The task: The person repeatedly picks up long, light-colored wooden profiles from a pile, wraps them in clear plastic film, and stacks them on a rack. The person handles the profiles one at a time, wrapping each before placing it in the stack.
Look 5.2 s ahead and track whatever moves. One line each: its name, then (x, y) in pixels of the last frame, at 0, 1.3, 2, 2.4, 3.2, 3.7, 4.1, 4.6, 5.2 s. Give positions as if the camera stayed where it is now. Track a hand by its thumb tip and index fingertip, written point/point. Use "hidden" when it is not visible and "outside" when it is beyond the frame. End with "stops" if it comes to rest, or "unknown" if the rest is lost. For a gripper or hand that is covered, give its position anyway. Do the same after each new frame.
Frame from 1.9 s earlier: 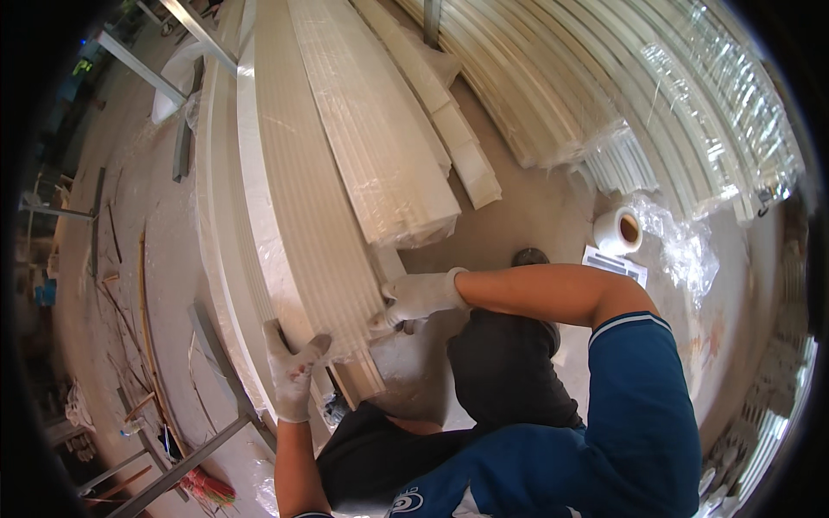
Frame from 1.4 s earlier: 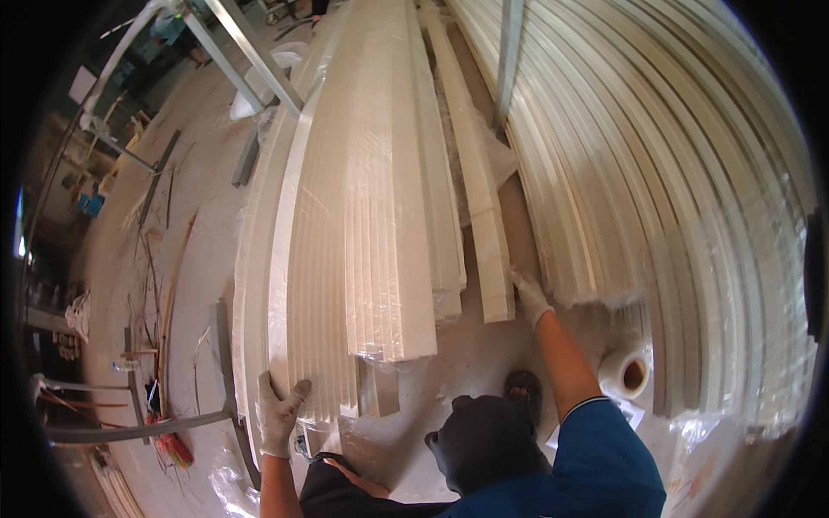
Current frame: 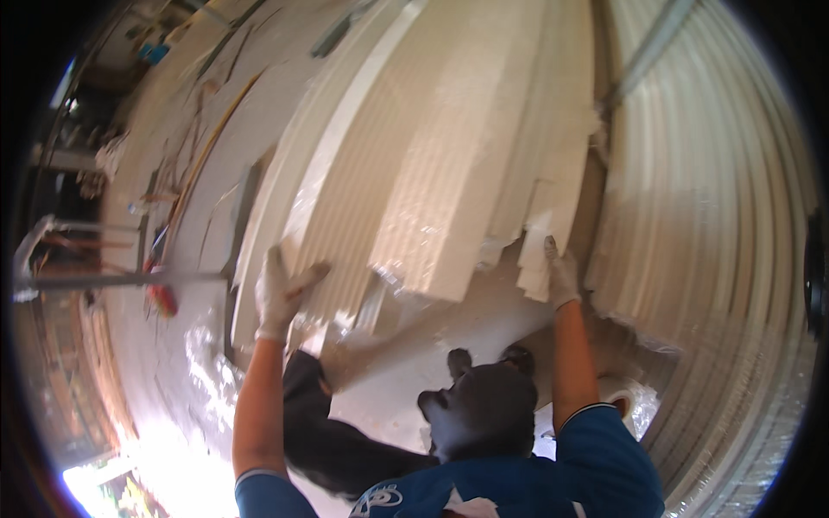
bundle of cream L-shaped profiles: (565, 142) (586, 171) (591, 147) (591, 142) (600, 144) (599, 142) (601, 146) (605, 153) (577, 162)
left hand: (322, 270)/(291, 256) (441, 364)/(433, 353) (533, 227)/(529, 241) (525, 224)/(524, 235) (523, 227)/(528, 234) (527, 223)/(528, 233) (540, 221)/(538, 227) (556, 233)/(562, 240) (562, 278)/(560, 272)
right hand: (549, 239)/(550, 237) (561, 264)/(560, 261) (560, 276)/(555, 274) (554, 274)/(559, 269) (561, 280)/(554, 274) (558, 276)/(561, 268) (548, 282)/(559, 264) (561, 274)/(574, 253) (581, 260)/(574, 260)

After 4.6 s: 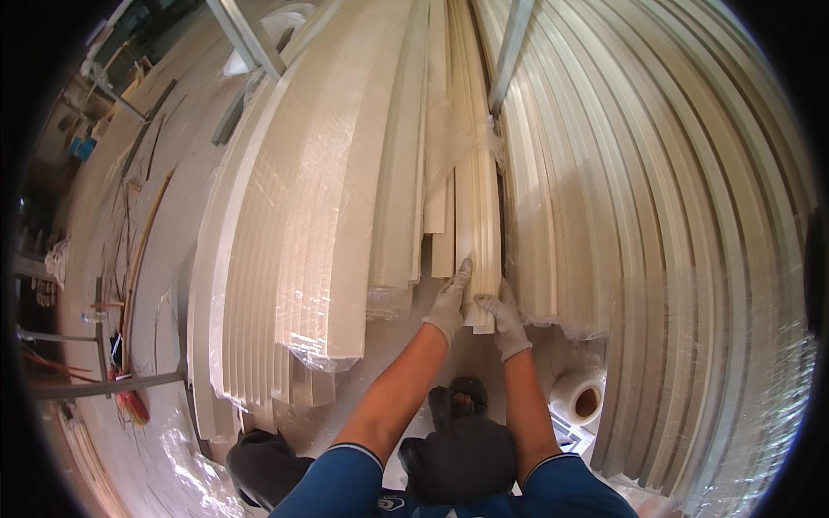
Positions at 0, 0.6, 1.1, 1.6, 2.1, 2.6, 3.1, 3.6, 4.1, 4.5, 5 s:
bundle of cream L-shaped profiles: (478, 168) (474, 174) (465, 164) (458, 133) (472, 182) (474, 162) (472, 190) (472, 203) (482, 154) (487, 165) (483, 159)
left hand: (462, 260)/(474, 264) (486, 300)/(484, 294) (300, 454)/(307, 446) (270, 419)/(264, 407) (275, 424)/(260, 406) (207, 385)/(196, 367) (241, 354)/(206, 326) (243, 352)/(210, 324) (287, 360)/(255, 313) (455, 355)/(463, 336) (468, 294)/(438, 278)
right hand: (479, 297)/(490, 272) (498, 276)/(492, 278) (495, 278)/(494, 276) (497, 273)/(498, 272) (475, 299)/(487, 281) (469, 301)/(480, 281) (468, 301)/(480, 283) (473, 296)/(478, 281) (484, 285)/(489, 266) (498, 289)/(492, 273) (509, 293)/(496, 291)

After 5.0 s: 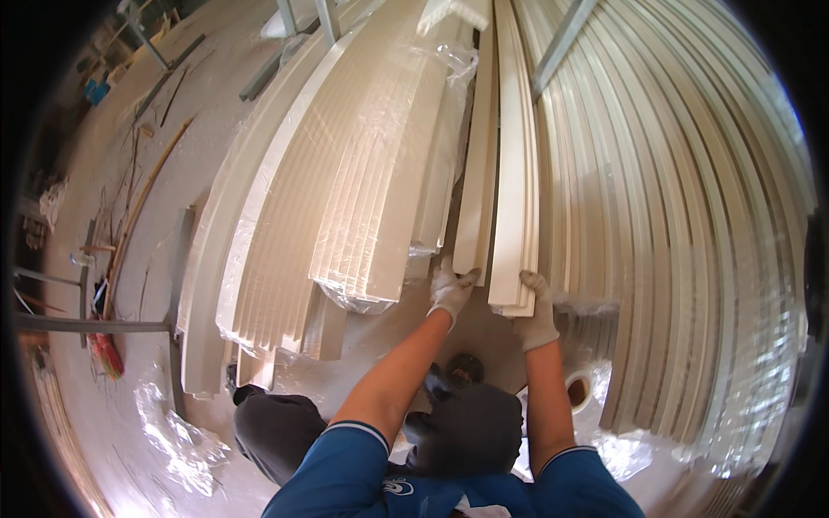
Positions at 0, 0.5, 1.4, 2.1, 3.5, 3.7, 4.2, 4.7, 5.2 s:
bundle of cream L-shaped profiles: (517, 149) (515, 156) (508, 148) (491, 162) (496, 177) (506, 170) (497, 162) (496, 153) (506, 134)
left hand: (477, 275)/(448, 258) (481, 270)/(474, 224) (500, 219)/(515, 227) (472, 216)/(490, 227) (482, 242)/(493, 252) (487, 248)/(500, 251) (478, 246)/(489, 250) (479, 243)/(490, 247) (488, 238)/(504, 248)
right hand: (525, 271)/(511, 269) (522, 292)/(513, 287) (505, 293)/(493, 290) (503, 282)/(477, 279) (500, 275)/(475, 271) (511, 303)/(495, 281) (487, 300)/(483, 282) (480, 303)/(480, 280) (500, 287)/(476, 282)

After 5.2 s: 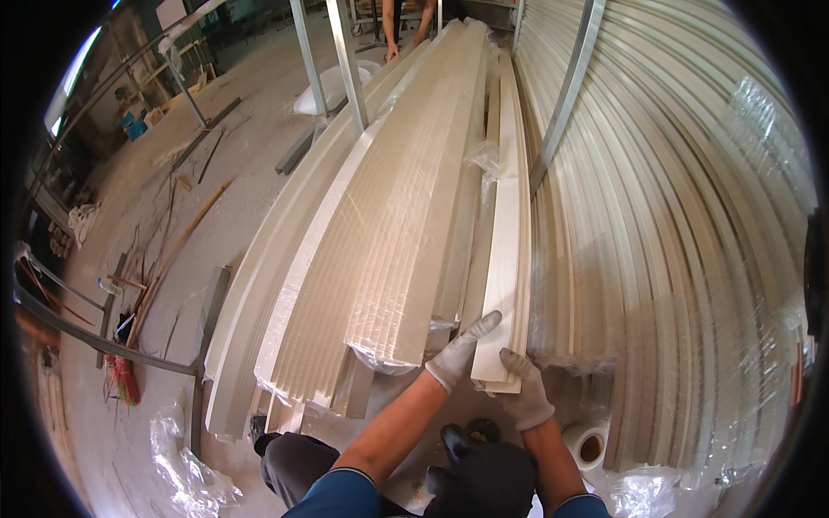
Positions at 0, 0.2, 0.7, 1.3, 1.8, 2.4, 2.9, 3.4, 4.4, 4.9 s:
bundle of cream L-shaped profiles: (510, 220) (510, 208) (506, 204) (514, 183) (525, 35) outside outside outside hidden hidden
left hand: (497, 312)/(513, 319) (502, 311)/(514, 309) (498, 292)/(511, 293) (500, 261)/(519, 266) outside/(554, 39) unknown
right hand: (508, 352)/(487, 350) (508, 342)/(486, 343) (507, 327)/(486, 320) (521, 291)/(494, 294) outside unknown

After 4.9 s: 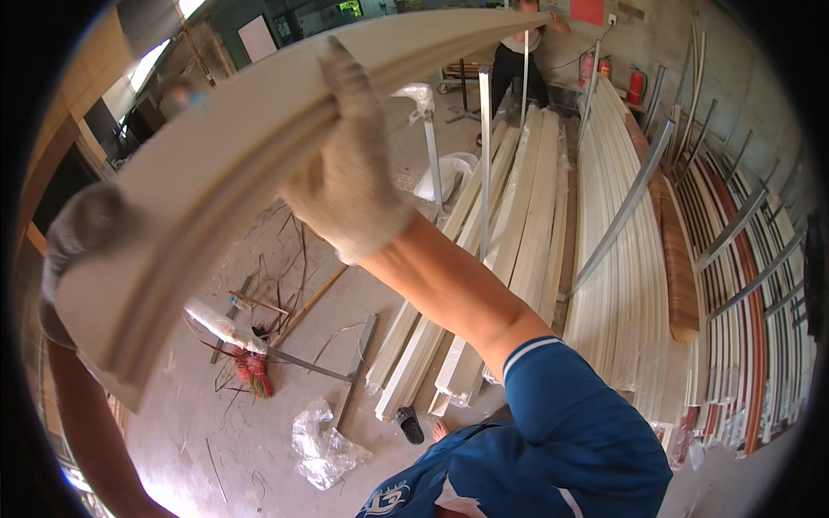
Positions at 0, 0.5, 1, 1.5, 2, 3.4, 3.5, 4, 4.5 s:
bundle of cream L-shaped profiles: (298, 97) (264, 156) (375, 266) (432, 316) (424, 337) (435, 310) stops
long cream L-shaped profile: hidden hidden hidden hidden hidden hidden (523, 352) (549, 318) (553, 325)
left hand: (104, 242)/(123, 191) (108, 356)/(113, 322) (299, 404)/(293, 372) (391, 423)/(380, 404) (397, 413)/(388, 399) (384, 412)/(369, 392) (380, 410)/(366, 390) (371, 406)/(363, 385) (376, 407)/(369, 390)
right hand: (345, 48)/(284, 68) (215, 181)/(198, 189) (334, 314)/(330, 320) (401, 359)/(405, 360) (408, 367)/(412, 368) (472, 326)/(472, 315) (519, 317)/(522, 307) (538, 360)/(541, 365) (547, 361)/(548, 364)

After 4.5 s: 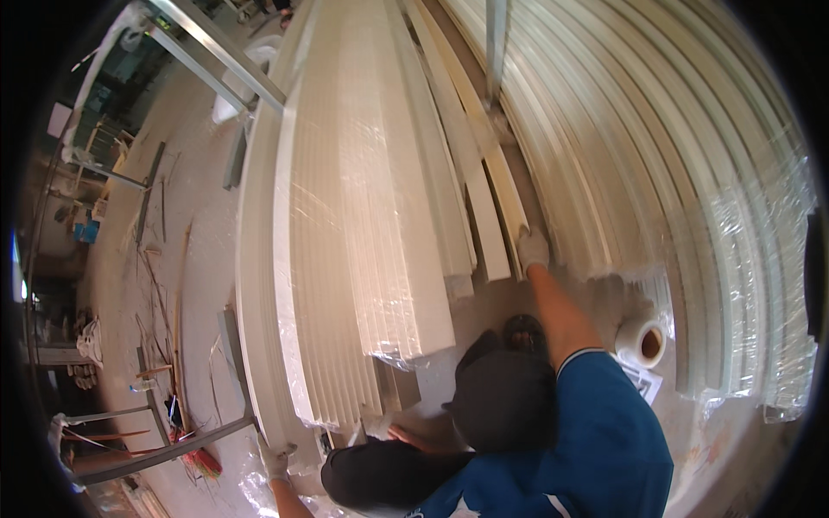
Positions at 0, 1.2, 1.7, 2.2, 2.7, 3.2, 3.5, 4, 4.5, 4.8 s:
long cream L-shaped profile: (496, 162) (477, 188) (486, 191) (479, 179) (481, 183) (479, 171) (479, 150) (504, 158) (487, 170) (470, 166)
right hand: (522, 225)/(526, 230) (496, 224)/(491, 235) (505, 227)/(512, 236) (477, 247)/(493, 238) (494, 239)/(508, 236) (502, 247)/(512, 242) (503, 245)/(510, 244) (528, 243)/(511, 250) (506, 223)/(496, 234) (490, 251)/(495, 239)

